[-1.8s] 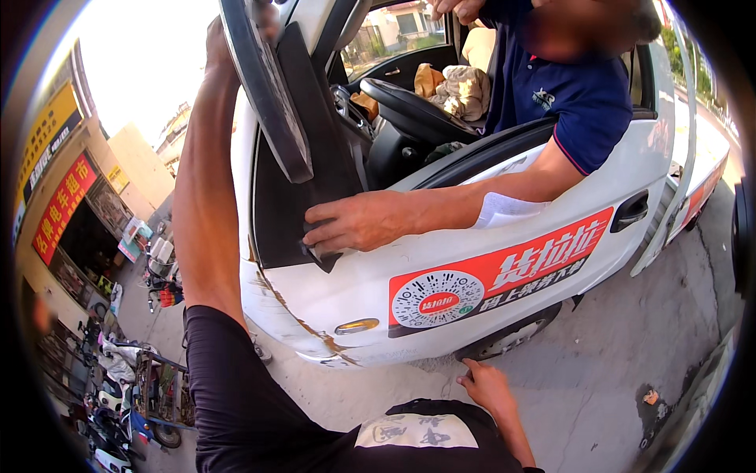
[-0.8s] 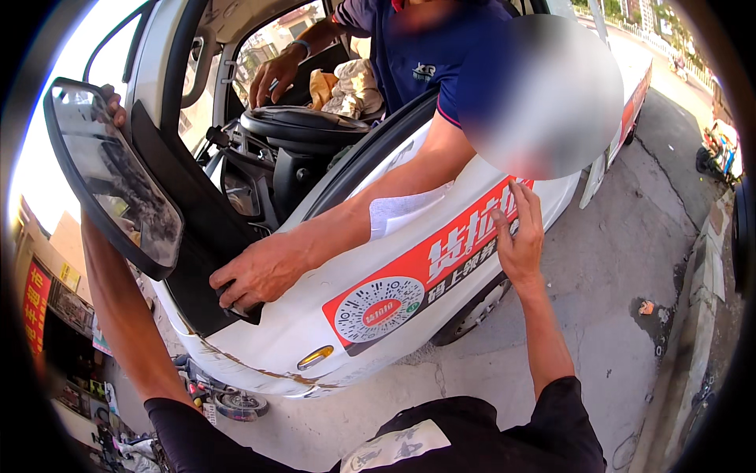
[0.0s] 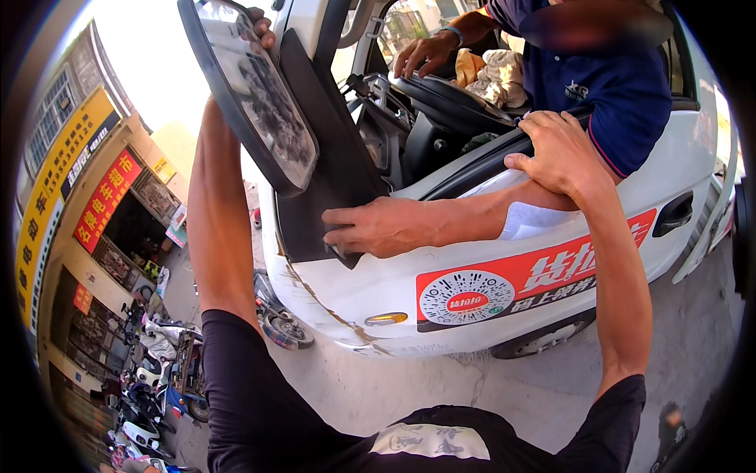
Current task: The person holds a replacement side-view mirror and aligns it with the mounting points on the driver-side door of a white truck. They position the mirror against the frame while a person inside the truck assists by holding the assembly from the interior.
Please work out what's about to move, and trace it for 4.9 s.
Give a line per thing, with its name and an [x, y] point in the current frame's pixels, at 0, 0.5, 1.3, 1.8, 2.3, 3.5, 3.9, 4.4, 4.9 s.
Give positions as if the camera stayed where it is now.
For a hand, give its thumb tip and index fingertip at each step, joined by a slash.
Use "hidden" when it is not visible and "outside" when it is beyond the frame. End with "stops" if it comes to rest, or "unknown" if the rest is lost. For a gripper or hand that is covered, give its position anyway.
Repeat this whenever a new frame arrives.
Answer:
black side-view mirror assembly: [254, 101] [315, 76] [359, 50] [340, 81] [359, 90] [308, 86] [279, 81] [309, 92] [343, 79]
left hand: [198, 32]/[245, 8] [259, 8]/[272, 4] outside outside outside [250, 11]/[269, 4] [250, 21]/[271, 10] [258, 11]/[280, 7] outside
right hand: [514, 158]/[528, 122] [507, 148]/[529, 124] [506, 135]/[523, 112] [393, 280]/[387, 276] [400, 301]/[393, 275] [411, 219]/[424, 179] [480, 149]/[506, 132] [366, 214]/[390, 167] [365, 223]/[394, 156]

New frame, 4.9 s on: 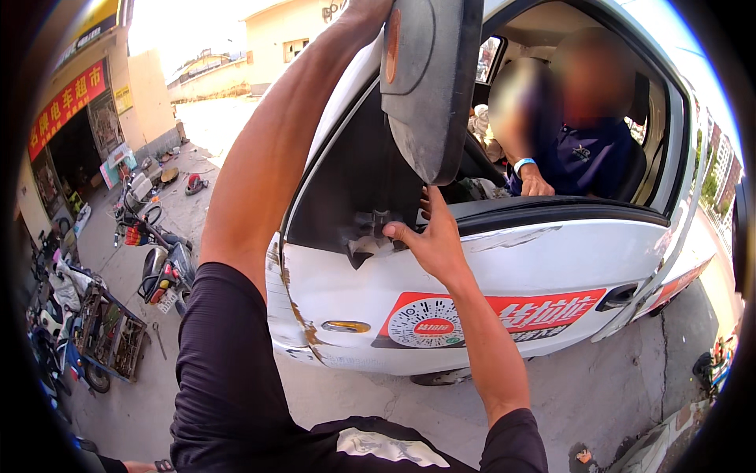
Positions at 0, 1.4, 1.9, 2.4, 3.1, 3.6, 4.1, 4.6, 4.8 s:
black side-view mirror assembly: [428, 89] [426, 78] [396, 73] [386, 74] [389, 73] [404, 94] [448, 112] [446, 111] [442, 114]
right hand: [382, 231]/[423, 176] [388, 217]/[436, 173] [383, 220]/[430, 176] [383, 224]/[428, 177] [376, 236]/[417, 185] [380, 234]/[421, 183] stops

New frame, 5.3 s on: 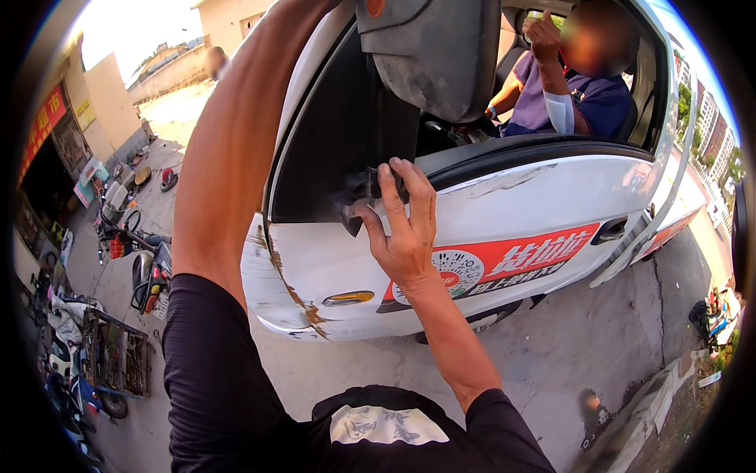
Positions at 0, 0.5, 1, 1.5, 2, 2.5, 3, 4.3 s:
black side-view mirror assembly: [430, 50] outside [467, 10] [456, 8] outside outside [442, 0] [441, 23]
left hand: outside outside [316, 125]/[279, 83] [319, 137]/[269, 101] [309, 136]/[263, 103] [299, 138]/[260, 109] [289, 140]/[253, 117] [288, 150]/[256, 122]
right hand: [363, 204]/[392, 161] [386, 178]/[393, 140] [408, 175]/[409, 138] [408, 168]/[408, 132] [400, 171]/[403, 132] [383, 170]/[393, 131] [378, 170]/[387, 131] [380, 174]/[391, 137]

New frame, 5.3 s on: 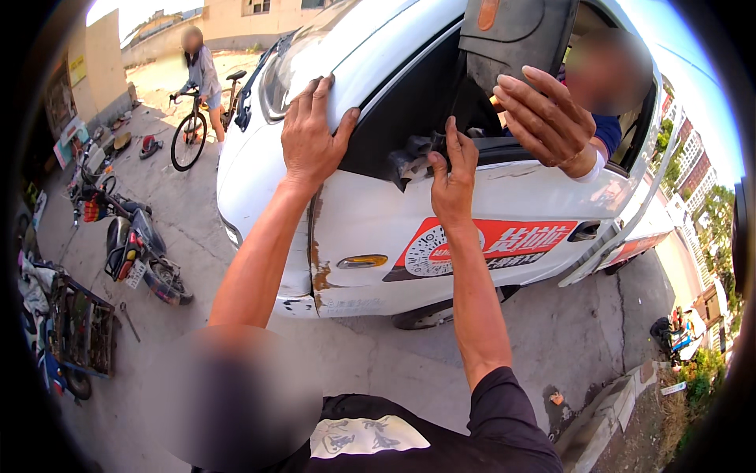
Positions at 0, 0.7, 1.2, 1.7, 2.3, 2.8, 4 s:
black side-view mirror assembly: [514, 41] [486, 73] [427, 129] [439, 148] [433, 140] [426, 139] hidden
right hand: [433, 152]/[448, 119] [420, 152]/[435, 137] [414, 146]/[438, 134] [415, 171]/[452, 153] [418, 146]/[445, 138] [398, 165]/[439, 151] [373, 385]/[373, 377]

